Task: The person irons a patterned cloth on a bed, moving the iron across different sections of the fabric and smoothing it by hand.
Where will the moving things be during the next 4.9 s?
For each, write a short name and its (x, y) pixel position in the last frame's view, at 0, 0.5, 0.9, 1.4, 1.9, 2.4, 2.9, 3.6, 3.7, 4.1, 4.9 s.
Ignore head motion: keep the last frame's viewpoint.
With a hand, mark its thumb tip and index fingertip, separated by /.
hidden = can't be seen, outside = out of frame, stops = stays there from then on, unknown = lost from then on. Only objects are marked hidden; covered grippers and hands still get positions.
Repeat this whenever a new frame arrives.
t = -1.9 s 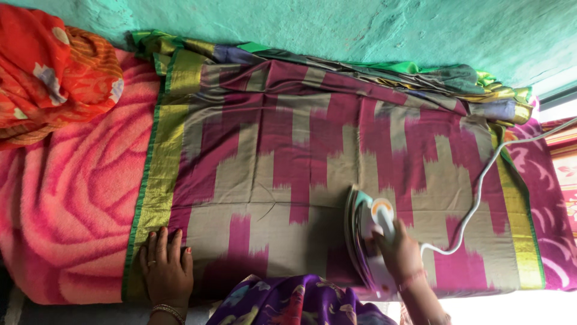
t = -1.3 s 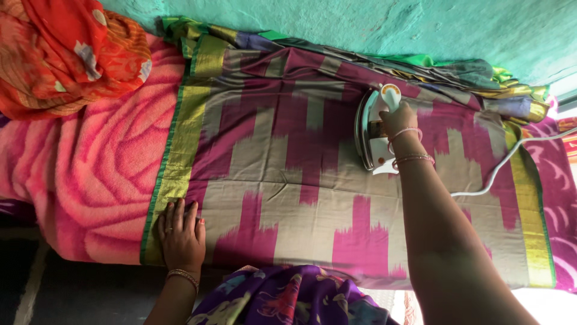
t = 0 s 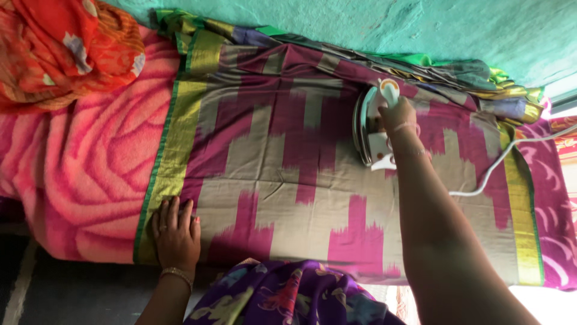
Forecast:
white and teal electric iron: (378, 125) (375, 196) (386, 248) (416, 159) (408, 130) (381, 218) (358, 157) (356, 164) (357, 197) (354, 231) (329, 176)
left hand: (197, 218)/(189, 201) (196, 219)/(188, 202) (195, 221)/(187, 203) (200, 225)/(190, 207) (199, 227)/(191, 209) (195, 224)/(187, 206) (196, 220)/(188, 202) (196, 215)/(186, 199) (195, 216)/(185, 199) (195, 213)/(186, 197) (187, 209)/(181, 196)
right hand: (381, 107)/(394, 104) (382, 188)/(395, 177) (397, 252)/(408, 236) (427, 159)/(430, 139) (414, 119)/(418, 107) (385, 223)/(395, 204) (363, 153)/(377, 132) (354, 158)/(363, 148) (359, 191)/(366, 175) (356, 220)/(368, 205) (330, 168)/(340, 157)

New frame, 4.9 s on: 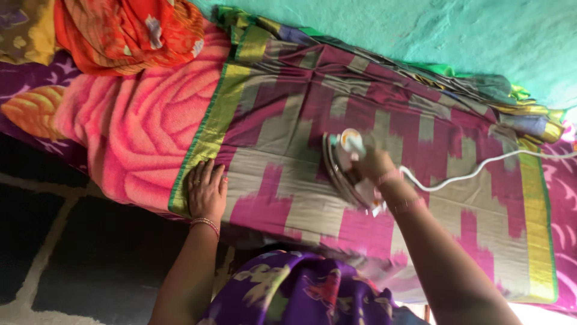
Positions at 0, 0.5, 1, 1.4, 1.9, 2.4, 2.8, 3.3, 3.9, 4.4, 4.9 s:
white and teal electric iron: (352, 169) (361, 229) (341, 146) (351, 175) (347, 190) (369, 128) (366, 150) (314, 166) (281, 94) (254, 78) (230, 68)
left hand: (226, 178)/(222, 166) (221, 173)/(217, 161) (228, 177)/(222, 161) (215, 169)/(210, 146) (299, 141)/(309, 125) (292, 99)/(297, 83) (291, 100)/(297, 83) (263, 118)/(269, 101) (212, 67)/(200, 56) (209, 56)/(205, 58) (184, 58)/(179, 49)
right hand: (354, 161)/(363, 153) (355, 225)/(362, 210) (337, 128)/(346, 133) (346, 167)/(351, 167) (352, 187)/(360, 172) (374, 123)/(383, 108) (368, 156)/(375, 143) (314, 175)/(318, 158) (275, 87)/(285, 79) (247, 71)/(260, 57) (221, 58)/(237, 50)

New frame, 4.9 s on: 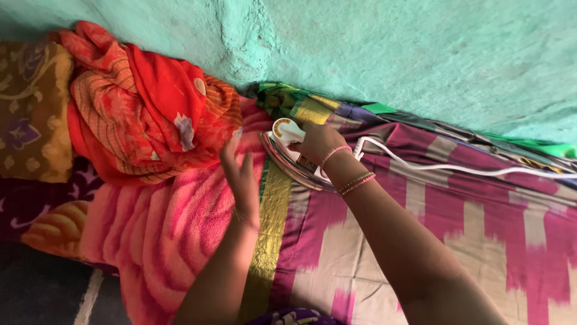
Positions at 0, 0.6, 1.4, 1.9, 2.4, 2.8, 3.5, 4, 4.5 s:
white and teal electric iron: (298, 155) (358, 247) (394, 193) (391, 240) (394, 259) (395, 212) (405, 290) (404, 195) (416, 323)
left hand: (250, 157)/(242, 146) (283, 240)/(280, 213) (307, 182)/(305, 157) (304, 180)/(302, 155) (324, 200)/(319, 172) (321, 270)/(320, 243) (285, 292)/(282, 264) (286, 281)/(285, 256) (284, 280)/(282, 255)
right hand: (289, 147)/(305, 132) (362, 246)/(368, 224) (393, 184)/(406, 171) (387, 236)/(398, 231) (397, 250)/(412, 234) (394, 200)/(408, 200) (410, 288)/(424, 270) (406, 181)/(420, 179) (430, 321)/(431, 301)

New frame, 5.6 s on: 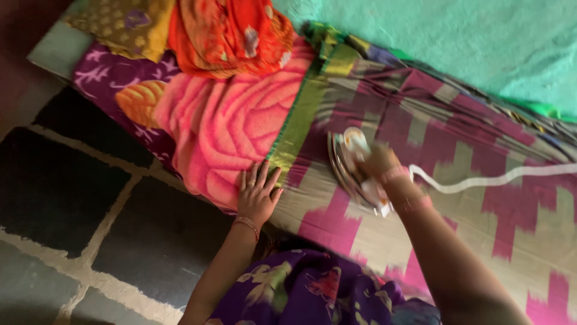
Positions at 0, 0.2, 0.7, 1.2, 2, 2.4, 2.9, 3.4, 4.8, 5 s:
white and teal electric iron: (358, 170) (367, 206) (344, 167) (330, 100) (338, 182) (331, 104) (343, 124) (368, 181) (335, 191) (329, 163)
right hand: (354, 159)/(365, 152) (364, 200)/(372, 189) (341, 154)/(348, 147) (323, 78)/(336, 83) (337, 169)/(351, 169) (328, 89)/(333, 85) (339, 106)/(345, 108) (369, 174)/(378, 168) (331, 183)/(343, 178) (328, 149)/(339, 145)

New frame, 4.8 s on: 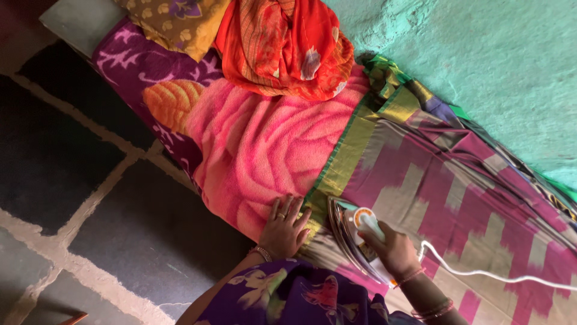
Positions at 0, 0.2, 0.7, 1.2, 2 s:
white and teal electric iron: (362, 240) (359, 206) (367, 154) (331, 232) (337, 209)
left hand: (309, 231)/(308, 209) (309, 231)/(309, 208) (300, 235)/(305, 216) (268, 249)/(264, 244) (279, 246)/(272, 238)
right hand: (361, 233)/(370, 224) (362, 193)/(371, 187) (365, 126)/(372, 136) (329, 226)/(331, 215) (328, 193)/(340, 191)

